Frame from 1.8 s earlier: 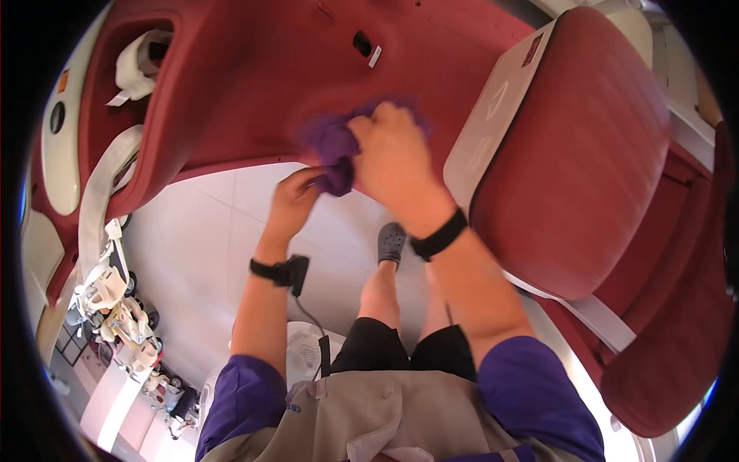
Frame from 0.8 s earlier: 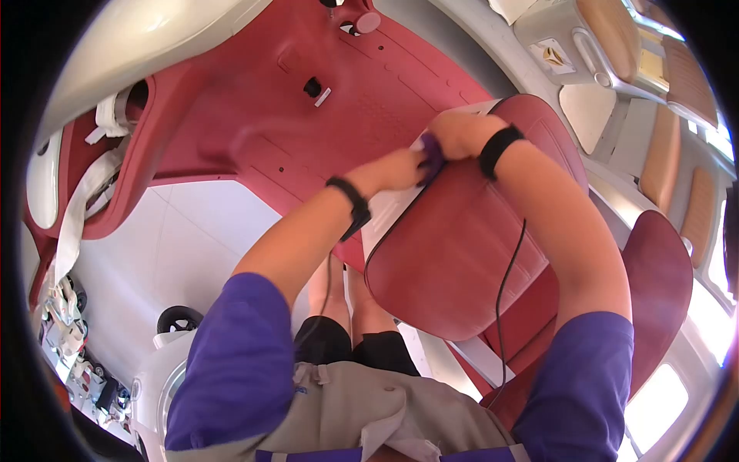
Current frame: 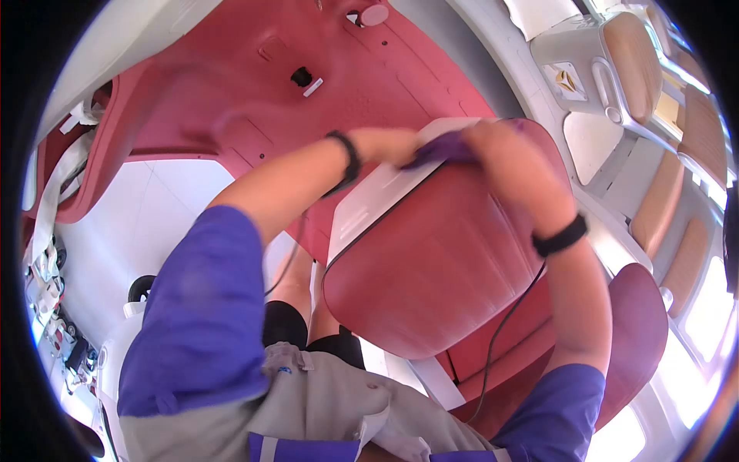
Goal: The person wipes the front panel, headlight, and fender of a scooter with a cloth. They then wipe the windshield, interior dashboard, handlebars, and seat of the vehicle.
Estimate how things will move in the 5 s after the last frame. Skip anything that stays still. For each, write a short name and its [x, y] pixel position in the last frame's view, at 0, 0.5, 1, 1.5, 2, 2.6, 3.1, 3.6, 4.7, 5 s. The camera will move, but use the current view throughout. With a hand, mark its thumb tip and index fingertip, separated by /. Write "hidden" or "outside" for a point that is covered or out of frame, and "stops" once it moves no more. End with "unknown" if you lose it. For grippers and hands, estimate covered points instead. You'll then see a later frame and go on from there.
purple cleaning cloth: [445, 148] [497, 101] [401, 178] [423, 140] [409, 183] [361, 231] [346, 259] [465, 369] [458, 343] [470, 338]
left hand: [417, 160]/[420, 162] [489, 117]/[489, 119] [380, 189]/[388, 195] [398, 161]/[403, 161] [394, 200]/[407, 197] [363, 225]/[376, 199] [335, 257]/[349, 239] [484, 339]/[491, 339] [431, 344]/[462, 335] [454, 339]/[478, 329]
right hand: [482, 151]/[471, 141] [525, 105]/[513, 99] [421, 209]/[403, 197] [446, 166]/[448, 170] [439, 222]/[435, 213] [374, 285]/[364, 275] [350, 306]/[337, 297] [479, 389]/[479, 373] [450, 352]/[471, 348] [463, 348]/[481, 342]

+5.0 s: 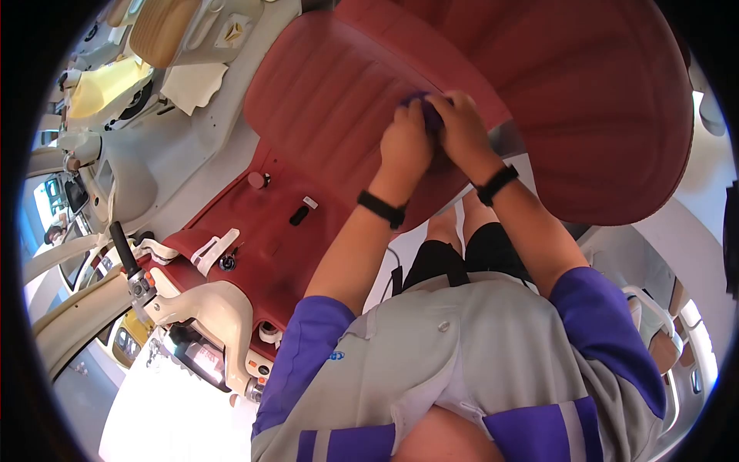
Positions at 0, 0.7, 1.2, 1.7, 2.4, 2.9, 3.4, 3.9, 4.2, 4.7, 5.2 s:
purple cleaning cloth: [426, 112] [449, 136] [400, 96] [413, 109] [341, 70] [281, 50] [388, 90] [340, 121] [314, 162] [308, 135] [369, 88]
left hand: [427, 131]/[417, 102] [445, 156]/[430, 118] [401, 119]/[386, 82] [412, 128]/[402, 94] [344, 82]/[332, 63] [289, 49]/[285, 40] [388, 103]/[372, 85] [342, 131]/[341, 116] [319, 169]/[315, 157] [311, 147]/[299, 133] [370, 101]/[361, 87]
right hand: [441, 117]/[431, 98] [456, 143]/[454, 113] [418, 114]/[411, 81] [432, 129]/[422, 93] [355, 69]/[354, 50] [292, 37]/[288, 30] [406, 93]/[391, 66] [358, 105]/[338, 93] [324, 148]/[309, 136] [320, 122]/[302, 106] [386, 77]/[365, 59]

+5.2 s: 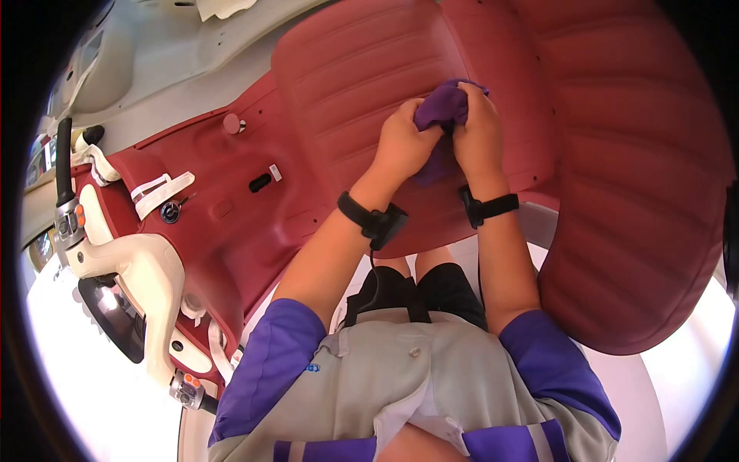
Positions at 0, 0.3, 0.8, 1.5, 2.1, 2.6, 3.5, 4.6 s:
purple cleaning cloth: [441, 112] [415, 125] [311, 172] [367, 137] [475, 102] [472, 92] [291, 154] [433, 48]
left hand: [436, 126]/[431, 105] [411, 140]/[410, 123] [314, 185]/[315, 169] [375, 151]/[370, 136] [470, 121]/[469, 101] [461, 107]/[458, 90] [298, 167]/[292, 154] [433, 69]/[430, 59]
right hand: [464, 112]/[459, 83] [442, 124]/[434, 93] [332, 162]/[313, 142] [383, 125]/[376, 112] [483, 99]/[483, 83] [486, 92]/[487, 71] [297, 136]/[294, 130] [446, 42]/[439, 24]

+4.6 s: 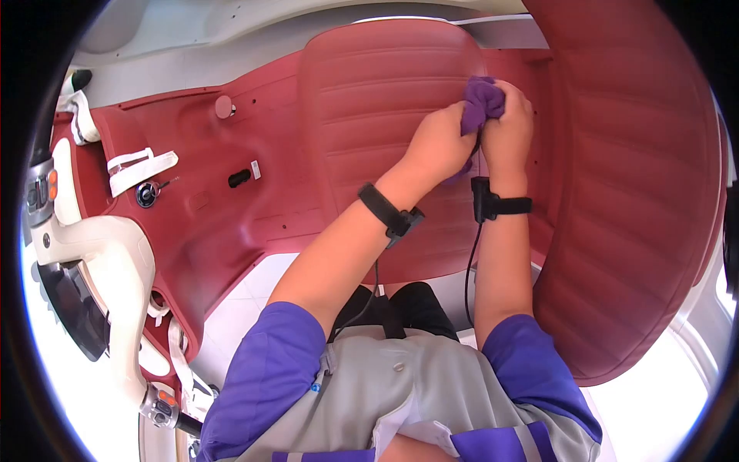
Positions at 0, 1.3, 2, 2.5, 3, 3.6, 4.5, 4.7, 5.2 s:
purple cleaning cloth: [480, 105] [306, 155] [340, 81] [284, 121] [349, 76] [476, 67] [363, 47] [378, 45] [511, 136]
left hand: [476, 126]/[473, 114] [315, 169]/[315, 160] [335, 105]/[326, 70] [305, 131]/[299, 115] [357, 102]/[339, 66] [463, 96]/[460, 58] [368, 71]/[352, 36] [386, 65]/[380, 42] [493, 158]/[498, 136]
right hand: [492, 103]/[494, 85] [319, 132]/[304, 123] [363, 69]/[349, 55] [285, 99]/[278, 95] [359, 66]/[355, 63] [484, 56]/[478, 47] [374, 26]/[364, 21] [392, 26]/[388, 23] [514, 127]/[518, 126]

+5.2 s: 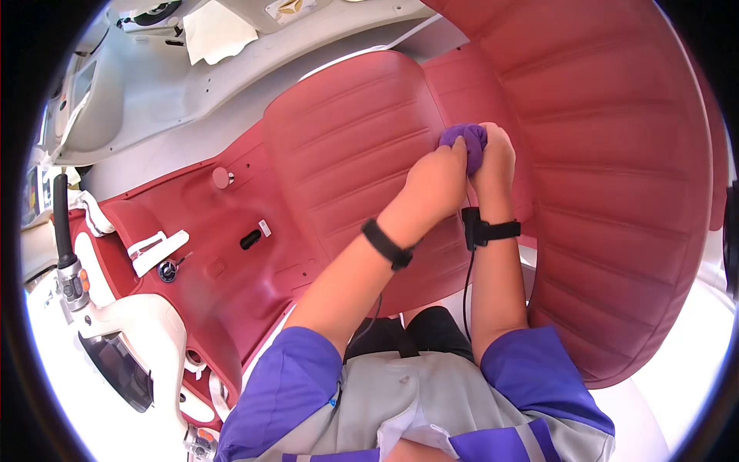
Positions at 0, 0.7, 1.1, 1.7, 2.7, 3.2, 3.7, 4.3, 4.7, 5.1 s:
purple cleaning cloth: [466, 143] [431, 192] [388, 205] [424, 197] [463, 169] [428, 180] [425, 180] [421, 197] [428, 191] [442, 195]
left hand: [454, 172]/[454, 148] [422, 226]/[425, 196] [394, 229]/[388, 203] [429, 223]/[422, 200] [458, 206]/[454, 170] [426, 217]/[421, 185] [420, 219]/[419, 190] [421, 237]/[415, 210] [436, 224]/[427, 207] [434, 231]/[432, 206]
right hand: [467, 134]/[472, 131] [444, 184]/[443, 172] [402, 197]/[396, 186] [436, 188]/[430, 173] [472, 167]/[474, 154] [442, 177]/[441, 170] [443, 173]/[441, 169] [437, 189]/[429, 177] [438, 181]/[434, 173] [457, 187]/[450, 175]

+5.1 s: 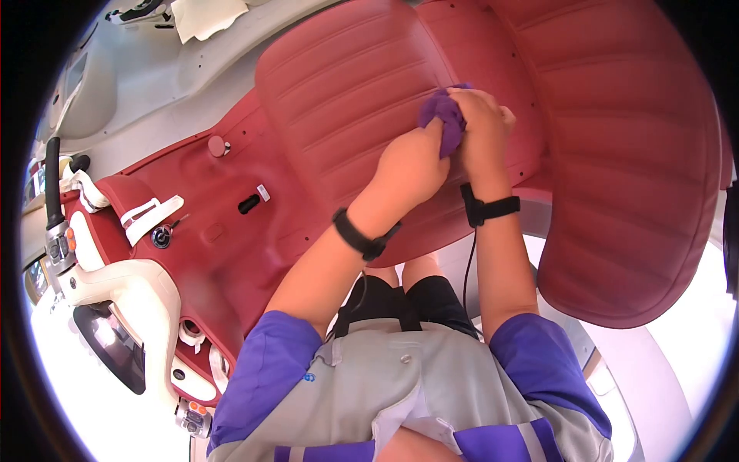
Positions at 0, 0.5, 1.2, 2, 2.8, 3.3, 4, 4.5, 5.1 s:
purple cleaning cloth: [443, 117] [431, 111] [465, 124] [432, 147] [483, 121] [467, 126] [463, 130] [457, 137] [464, 138]
left hand: [439, 155]/[434, 131] [439, 144]/[429, 129] [457, 163]/[456, 128] [430, 180]/[422, 143] [470, 135]/[470, 123] [459, 146]/[460, 120] [452, 154]/[452, 129] [445, 167]/[445, 136] [456, 173]/[457, 140]
right hand: [459, 108]/[450, 96] [439, 101]/[435, 96] [476, 111]/[474, 106] [441, 137]/[433, 126] [488, 116]/[484, 109] [476, 120]/[471, 110] [469, 128]/[466, 114] [470, 135]/[464, 118] [478, 131]/[474, 120]

